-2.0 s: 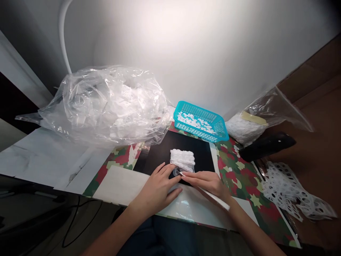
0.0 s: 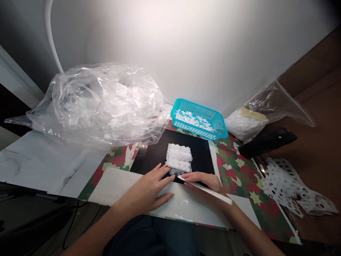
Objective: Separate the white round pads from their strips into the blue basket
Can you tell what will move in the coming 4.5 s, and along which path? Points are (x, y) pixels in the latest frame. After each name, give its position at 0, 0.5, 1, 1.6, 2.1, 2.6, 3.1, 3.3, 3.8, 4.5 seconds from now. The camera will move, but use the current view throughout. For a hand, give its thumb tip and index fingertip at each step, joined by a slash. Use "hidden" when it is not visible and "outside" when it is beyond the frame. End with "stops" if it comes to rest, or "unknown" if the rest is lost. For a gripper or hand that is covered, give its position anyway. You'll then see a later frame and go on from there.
flat white stick tool: (205, 190) (203, 194) (198, 191) (210, 195) (209, 194) (206, 193) (208, 186) (214, 186) (214, 188) (209, 194)
left hand: (172, 193)/(177, 179) (170, 191)/(176, 180) (170, 190)/(177, 180) (174, 192)/(182, 176) (177, 192)/(182, 177) (175, 191)/(180, 177) (174, 191)/(180, 177) (178, 194)/(182, 175) (182, 195)/(183, 174) (181, 195)/(181, 176)
right hand: (192, 186)/(185, 183) (190, 187)/(180, 181) (187, 182)/(177, 175) (197, 189)/(188, 183) (196, 188)/(187, 182) (194, 183)/(183, 176) (193, 180)/(187, 177) (198, 180)/(193, 177) (197, 181)/(194, 179) (195, 187)/(187, 182)

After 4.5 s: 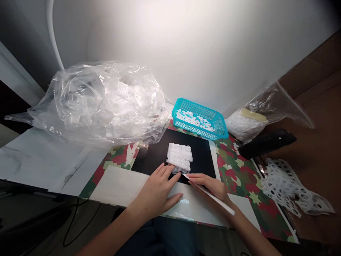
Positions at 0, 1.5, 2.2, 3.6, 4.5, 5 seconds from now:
flat white stick tool: (209, 193) (212, 194) (211, 192) (213, 187) (215, 183) (216, 183)
left hand: (182, 194)/(182, 176) (181, 193)/(185, 174) (184, 193)/(185, 173) (182, 192)/(186, 178) (185, 196)/(188, 181) (185, 195)/(188, 181)

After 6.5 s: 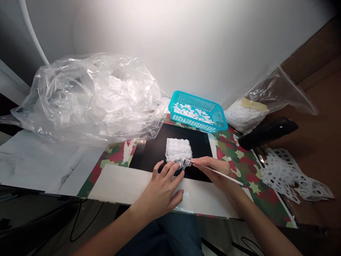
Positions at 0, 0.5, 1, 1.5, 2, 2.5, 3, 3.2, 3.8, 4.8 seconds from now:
white sheet of round pads: (178, 152) (179, 154) (179, 154) (179, 154) (179, 154) (179, 157) (180, 155) (182, 157) (181, 104) (200, 118)
flat white stick tool: (215, 171) (222, 175) (224, 182) (222, 185) (211, 189) (223, 158) (223, 156) (226, 158) hidden hidden
blue plastic basket: (198, 112) (198, 112) (198, 112) (198, 112) (198, 112) (198, 112) (198, 112) (198, 112) (198, 127) (198, 143)
left hand: (184, 190)/(186, 174) (189, 198)/(188, 176) (192, 200)/(191, 173) (191, 196)/(191, 174) (190, 195)/(192, 175) (182, 185)/(186, 181) (169, 165)/(166, 164) (171, 162)/(171, 165) unknown
right hand: (199, 168)/(193, 165) (204, 173)/(201, 171) (205, 179)/(203, 179) (206, 182)/(201, 180) (203, 177)/(193, 169) (223, 158)/(226, 171) (219, 152)/(229, 162) (222, 140)/(225, 145) (205, 142)/(200, 140) (221, 87)/(215, 106)

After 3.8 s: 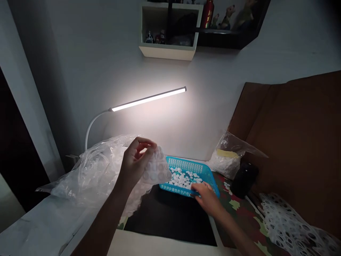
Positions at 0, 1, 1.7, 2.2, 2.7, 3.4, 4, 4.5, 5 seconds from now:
white sheet of round pads: (153, 171) (178, 172) (174, 176) (171, 179) (170, 178) (171, 181) (168, 180) (172, 183) (170, 177)
blue plastic basket: (188, 178) (180, 193) stops
left hand: (157, 147)/(153, 148) (184, 152)/(185, 153) unknown
right hand: (195, 193)/(191, 192) (183, 154)/(185, 163) (181, 170)/(186, 177) (178, 161)/(180, 171) (180, 173)/(186, 181) (176, 172)/(176, 175) (179, 184)/(178, 187) (174, 175)/(173, 175) (177, 183)/(180, 190)

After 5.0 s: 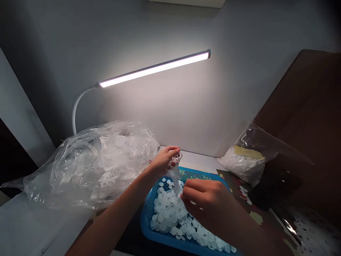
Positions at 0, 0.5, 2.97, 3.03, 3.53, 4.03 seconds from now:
left hand: (182, 148)/(178, 149) (190, 153)/(183, 163) unknown
right hand: (187, 197)/(192, 210) (183, 184)/(179, 177) (196, 183)/(188, 175) (195, 181)/(186, 170) (192, 177)/(187, 176) (199, 180)/(194, 186)

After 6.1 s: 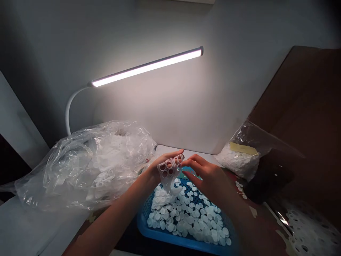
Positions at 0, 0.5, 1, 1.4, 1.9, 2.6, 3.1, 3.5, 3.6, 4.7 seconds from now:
white sheet of round pads: (169, 177) (170, 178) (171, 179) (171, 180) (187, 195) (184, 185) (178, 180) (175, 176) (176, 176) (173, 178)
right hand: (187, 172)/(182, 167) (192, 180)/(189, 185) (185, 184)/(182, 174) (186, 170)/(181, 169) (194, 162)/(190, 170) (193, 156)/(200, 172) (193, 163)/(193, 175) (192, 169)/(200, 183) (190, 165)/(197, 178) (187, 179)/(196, 194)

